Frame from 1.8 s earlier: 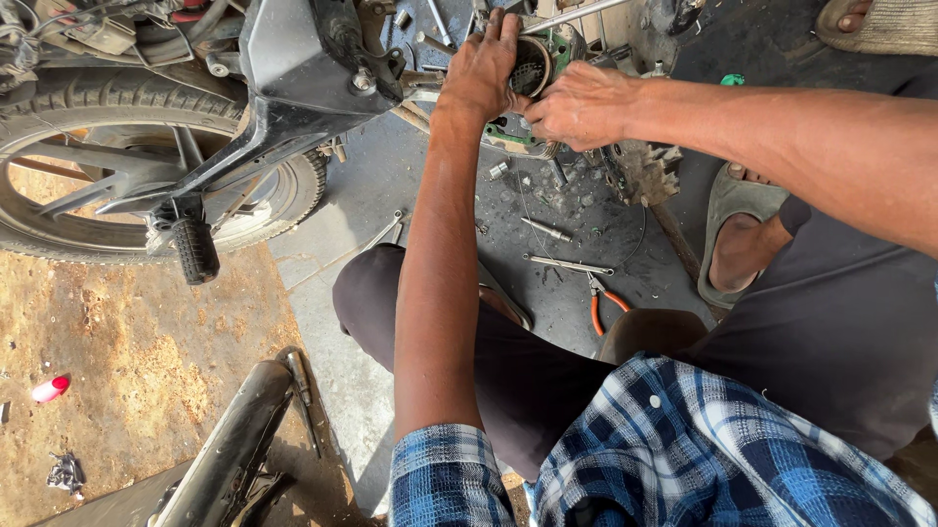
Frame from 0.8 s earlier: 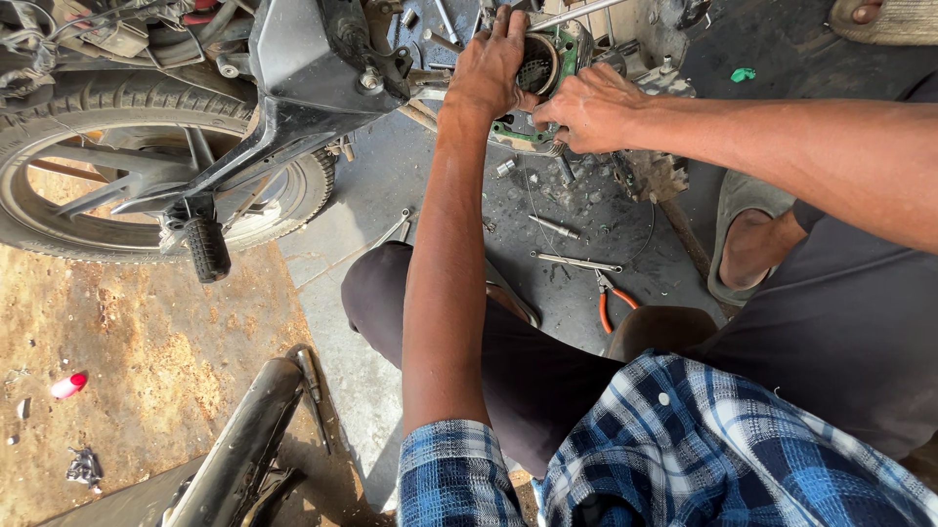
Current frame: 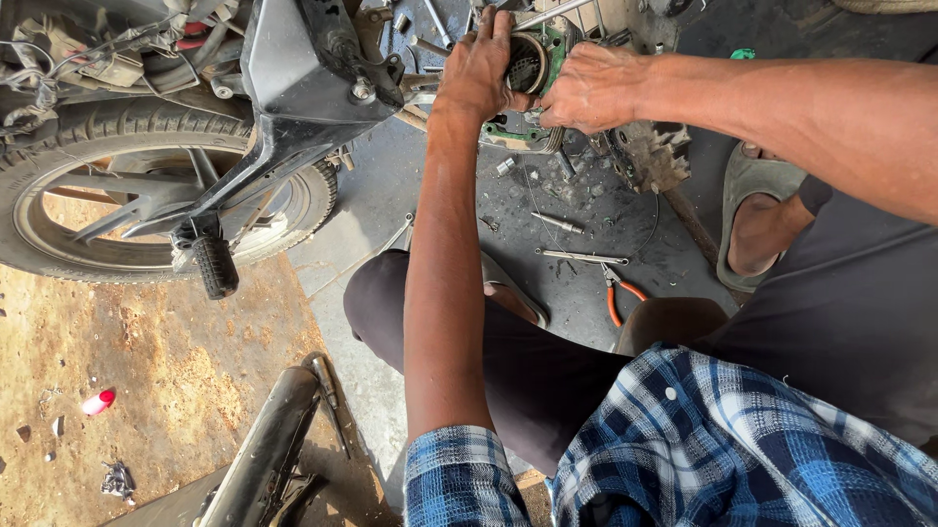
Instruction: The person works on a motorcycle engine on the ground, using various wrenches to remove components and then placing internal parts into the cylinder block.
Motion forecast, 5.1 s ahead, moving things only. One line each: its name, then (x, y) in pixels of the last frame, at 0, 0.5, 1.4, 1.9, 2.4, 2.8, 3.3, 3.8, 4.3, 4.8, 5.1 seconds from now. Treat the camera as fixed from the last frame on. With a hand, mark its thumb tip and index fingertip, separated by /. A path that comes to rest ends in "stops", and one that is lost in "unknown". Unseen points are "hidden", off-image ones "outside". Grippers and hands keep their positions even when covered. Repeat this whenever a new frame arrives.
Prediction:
right hand: (571, 113)/(567, 118) (572, 111)/(556, 120) (555, 125)/(540, 126) (580, 99)/(564, 105) (570, 132)/(551, 129) (576, 127)/(548, 125) (565, 122)/(538, 124) (559, 119)/(542, 124) (559, 124)/(554, 116) (565, 132)/(560, 121) (579, 110)/(574, 103)

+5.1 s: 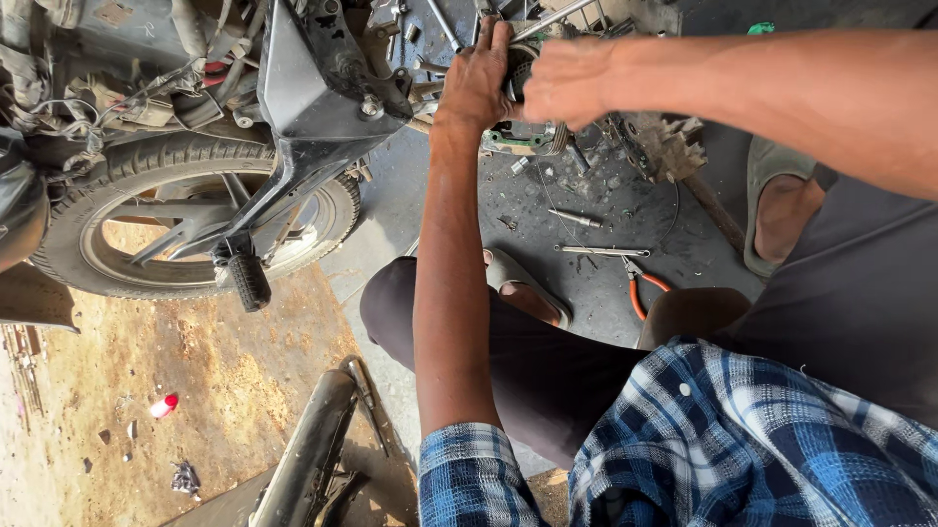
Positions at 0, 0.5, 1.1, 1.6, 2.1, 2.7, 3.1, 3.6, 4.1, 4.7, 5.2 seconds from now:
long chrome socket wrench: (566, 12) (566, 12) (566, 12) (566, 12) (566, 12) (566, 12) (566, 12) (566, 12) (566, 12) (566, 12) (543, 28)
right hand: (572, 110)/(567, 103) (582, 118)/(576, 113) (570, 133)/(543, 128) (571, 139)/(552, 135) (562, 137)/(547, 131) (567, 59)/(568, 45) (555, 48)/(551, 33) (573, 63)/(560, 34) (566, 57)/(562, 34) (569, 53)/(560, 33) (563, 44)/(546, 35)

